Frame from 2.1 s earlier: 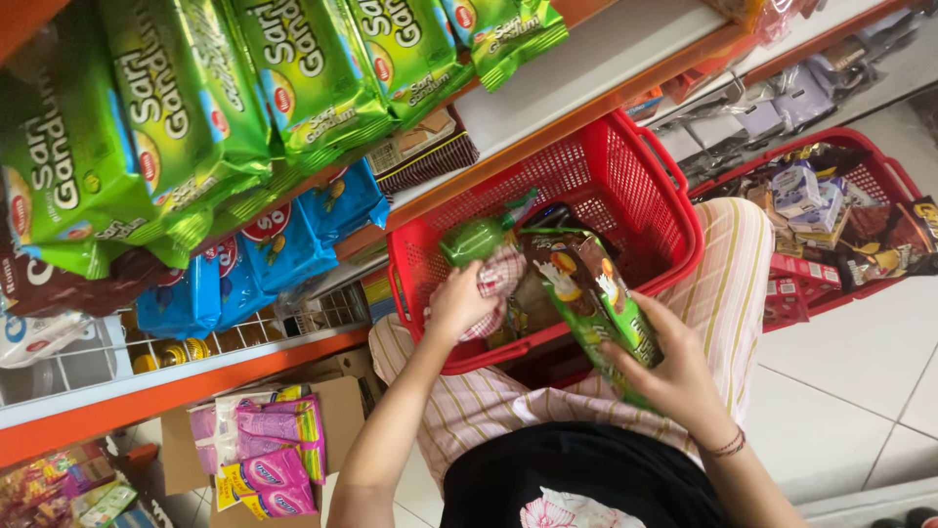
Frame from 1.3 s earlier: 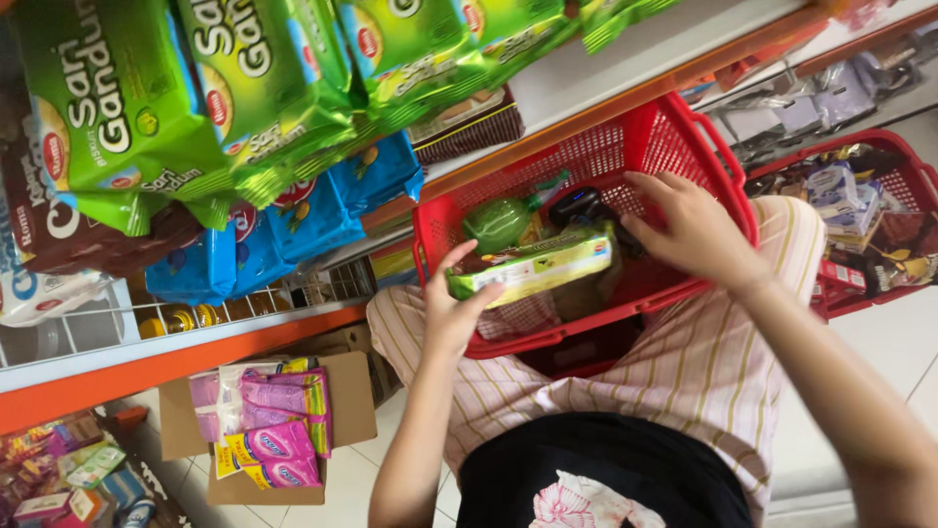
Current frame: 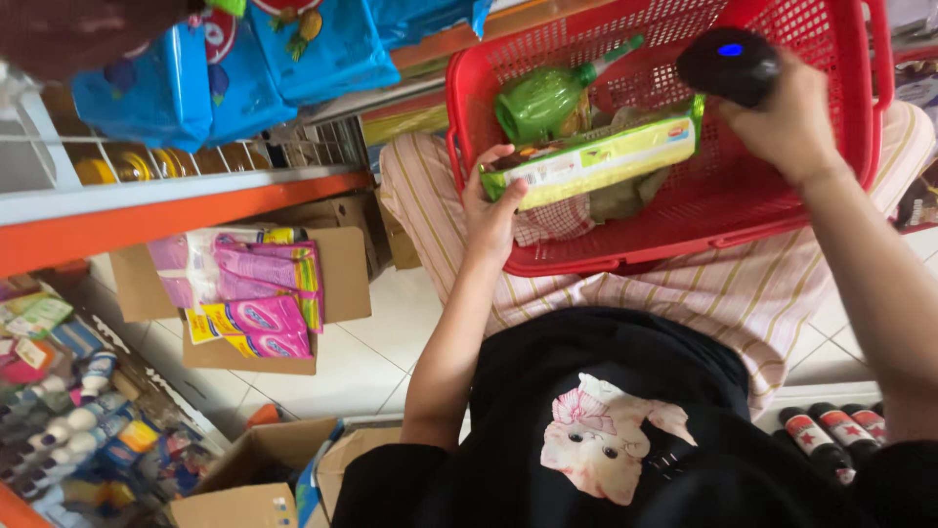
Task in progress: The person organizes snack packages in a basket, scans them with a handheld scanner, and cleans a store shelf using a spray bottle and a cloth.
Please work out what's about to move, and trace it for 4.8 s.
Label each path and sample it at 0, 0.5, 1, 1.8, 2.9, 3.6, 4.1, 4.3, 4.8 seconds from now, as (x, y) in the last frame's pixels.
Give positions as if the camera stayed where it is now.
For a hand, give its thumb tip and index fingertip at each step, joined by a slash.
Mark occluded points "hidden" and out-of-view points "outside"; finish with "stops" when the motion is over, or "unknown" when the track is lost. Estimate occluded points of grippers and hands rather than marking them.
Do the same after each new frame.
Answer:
green and brown Sari Gandum biscuit pack: (594, 157) (582, 129) (574, 132) (677, 167) (801, 200) hidden hidden hidden hidden
black handheld barcode scanner: (730, 69) (626, 238) (653, 169) hidden (641, 196) stops
left hand: (526, 181)/(509, 150) (517, 188)/(502, 152) (503, 174)/(497, 154) (608, 298)/(606, 290) (572, 173)/(590, 165) outside outside outside (589, 65)/(601, 20)
right hand: (729, 105)/(750, 75) (611, 272)/(618, 241) (655, 199)/(683, 140) (797, 36)/(700, 88) outside/(915, 227) outside outside outside outside

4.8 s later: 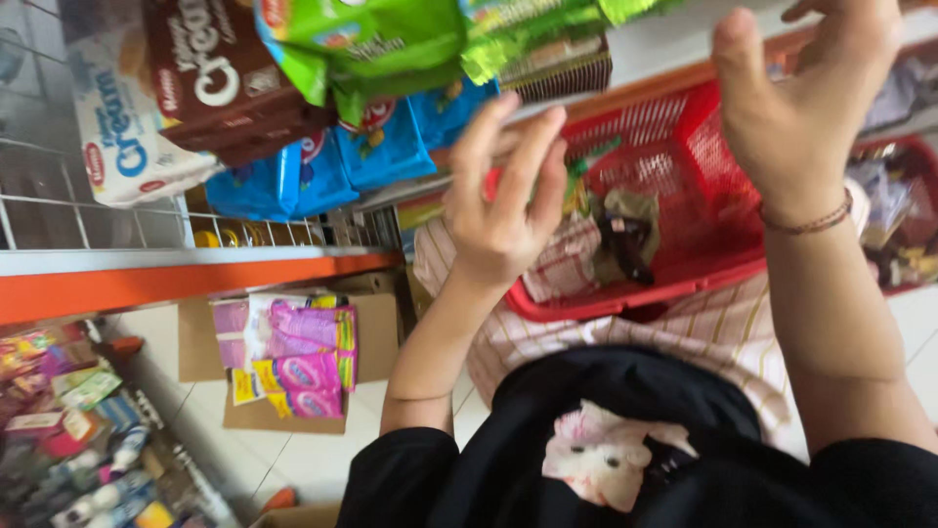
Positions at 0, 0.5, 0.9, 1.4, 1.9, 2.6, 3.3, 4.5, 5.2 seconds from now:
green and yellow Sari Gandum biscuit pack: hidden (563, 205) (563, 205) (563, 205) (563, 205) (563, 205) (579, 226) (715, 251) (746, 265)
black handheld barcode scanner: (626, 242) (628, 243) (636, 241) (672, 188) (685, 189) stops
olive green cloth: (627, 220) (627, 220) (627, 220) (627, 220) (627, 220) (683, 209) (705, 210) (666, 219) (722, 246)
left hand: (554, 139)/(550, 113) (602, 220)/(607, 207) (645, 246)/(633, 200) (665, 191)/(645, 173) (626, 241)/(635, 196) (630, 193)/(636, 180) (595, 254)/(579, 227) (692, 264)/(662, 192) (744, 279)/(752, 230)
right hand: (735, 47)/(789, 1) (668, 206)/(672, 195) (680, 211)/(681, 202) (702, 211)/(707, 199) (704, 211)/(709, 199) (708, 215)/(720, 191) (710, 215)/(730, 189) (743, 244)/(699, 209) (777, 262)/(745, 221)

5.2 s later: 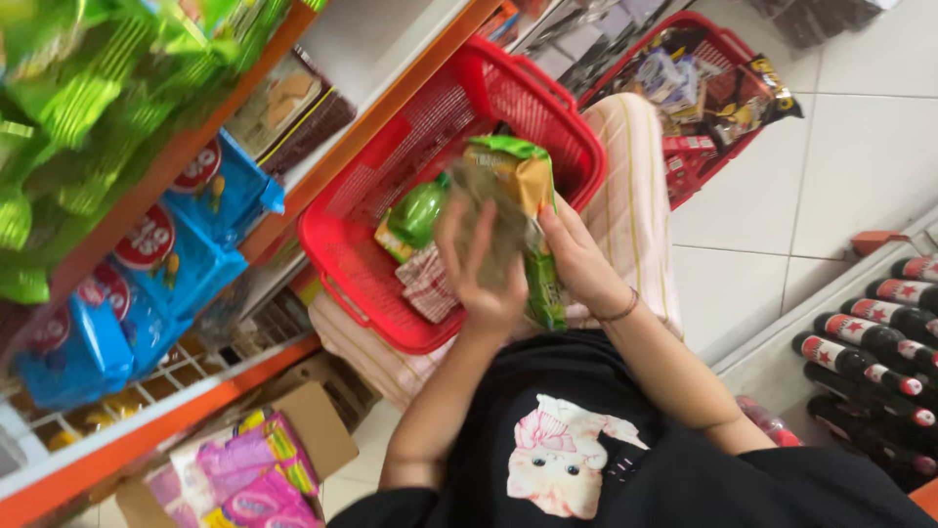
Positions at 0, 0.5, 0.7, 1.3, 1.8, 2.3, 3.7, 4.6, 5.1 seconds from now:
green and yellow Sari Gandum biscuit pack: (531, 223) (585, 167) (646, 160) (539, 175) (501, 273) (513, 228) (493, 211) (461, 194) (376, 214)
red and white checkered cloth: (429, 282) (429, 282) (429, 282) (429, 282) (429, 282) (429, 282) (445, 233) (489, 288) (477, 272)
olive green cloth: (487, 223) (572, 267) (513, 273) (567, 284) (469, 157) (515, 228) (477, 177) stops
left hand: (520, 242)/(490, 201) (585, 322)/(589, 278) (522, 296)/(515, 272) (585, 337)/(569, 286) (497, 201)/(466, 158) (536, 257)/(534, 237) (436, 251)/(433, 211) (534, 339)/(475, 278) (498, 319)/(453, 251)
right hand: (548, 209)/(518, 181) (646, 148)/(596, 123) (721, 138)/(632, 128) (582, 183)/(568, 153) (561, 222)/(516, 217) (583, 211)/(541, 203) (553, 181)/(520, 190) (556, 179)/(499, 188) (484, 233)/(490, 178)

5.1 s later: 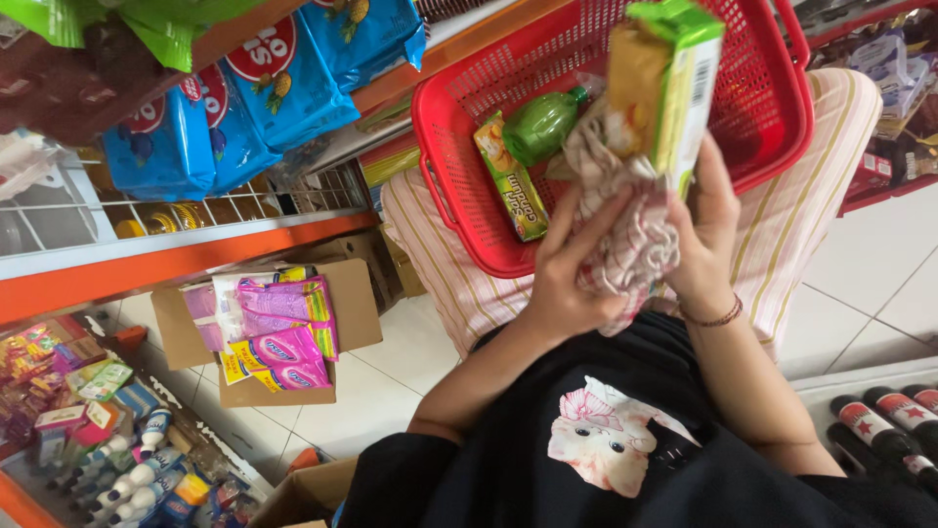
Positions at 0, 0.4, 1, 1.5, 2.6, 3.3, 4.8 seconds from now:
green and yellow Sari Gandum biscuit pack: (660, 125) (651, 229) (784, 105) (856, 145) (798, 137) (802, 132) (752, 139)
black handheld barcode scanner: (668, 94) (668, 94) (668, 94) (668, 94) hidden (660, 106) (611, 191)
red and white checkered cloth: (623, 227) (558, 157) (681, 210) (598, 160) (603, 153) stops
left hand: (627, 286)/(618, 195) (600, 179)/(566, 122) (666, 277)/(670, 200) (609, 175)/(603, 112) (611, 75)/(665, 74) (686, 132)/(669, 142) (612, 230)/(600, 197)
right hand: (658, 188)/(688, 124) (659, 206)/(616, 192) (793, 160)/(774, 114) outside/(881, 104) (851, 209)/(871, 158) (844, 192)/(864, 159) (776, 215)/(826, 186)

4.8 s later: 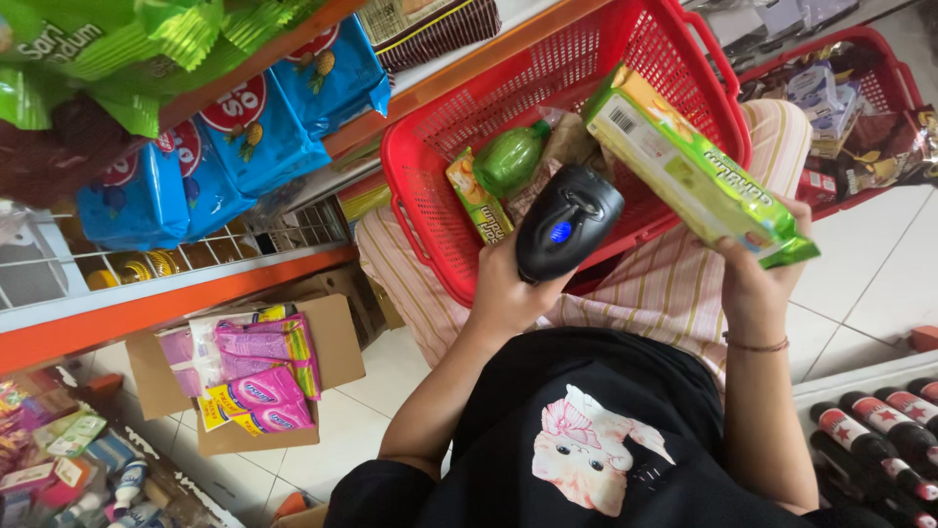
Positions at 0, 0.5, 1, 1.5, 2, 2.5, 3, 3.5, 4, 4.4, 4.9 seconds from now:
green and yellow Sari Gandum biscuit pack: (695, 170) (604, 203) (592, 170) outside outside outside hidden hidden hidden hidden hidden
green and yellow Sari Gandum biscuit pack: (481, 201) (481, 201) (481, 201) (481, 201) (481, 201) (481, 201) (481, 201) (481, 201) (482, 248) (455, 238) (369, 242)
black handheld barcode scanner: (567, 224) (555, 223) (542, 217) (482, 182) (461, 125) (464, 115) (432, 159) (462, 182) (467, 188) (471, 199) (448, 198)
left hand: (570, 261)/(558, 231) (564, 265)/(579, 225) (561, 276)/(555, 214) (536, 235)/(517, 186) (503, 150)/(466, 75) (490, 129)/(434, 39) (469, 191)/(448, 162) (491, 200)/(485, 198) (493, 204)/(488, 197) (493, 211)/(486, 195) (478, 215)/(465, 182)
right hand: (723, 240)/(765, 211) (629, 299)/(627, 292) (635, 295)/(653, 225) (748, 175)/(777, 85) outside outside (596, 56)/(597, 36) (512, 234)/(518, 220) (506, 230)/(509, 218) (515, 222)/(515, 204) (552, 244)/(538, 205)

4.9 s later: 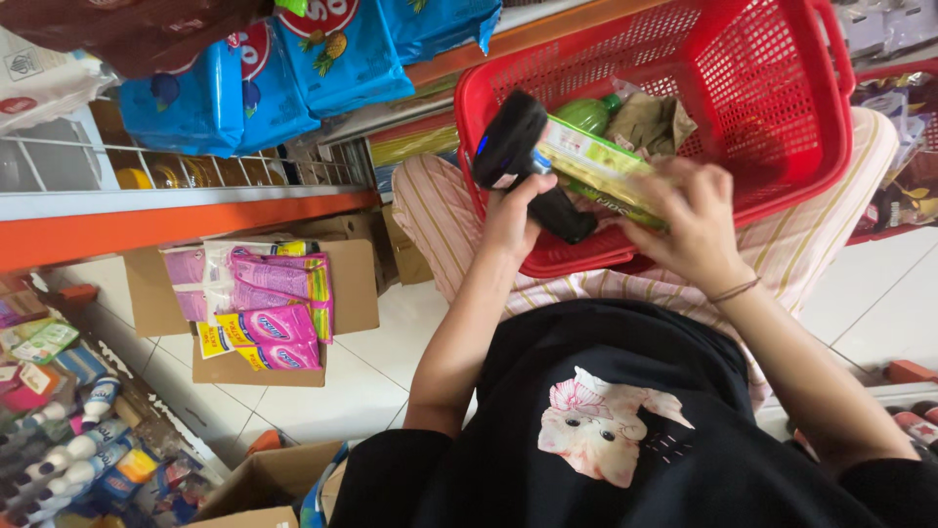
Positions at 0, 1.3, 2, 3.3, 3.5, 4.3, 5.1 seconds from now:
green and yellow Sari Gandum biscuit pack: (601, 173) (827, 237) outside hidden hidden hidden hidden
black handheld barcode scanner: (520, 154) (605, 178) (677, 183) (811, 33) (776, 72) (512, 175) (489, 186)
red plastic shopping basket: (654, 129) (654, 129) (654, 129) (654, 129) (654, 129) (641, 134) (622, 147)
left hand: (551, 177)/(540, 140) (618, 222)/(623, 199) (686, 254)/(688, 128) (772, 70)/outside (743, 95)/outside (520, 199)/(496, 189) (497, 214)/(487, 197)
right hand: (629, 221)/(634, 176) (717, 289)/(741, 279) (910, 261)/(914, 220) outside outside (808, 105)/(847, 72) (784, 162)/(825, 124)

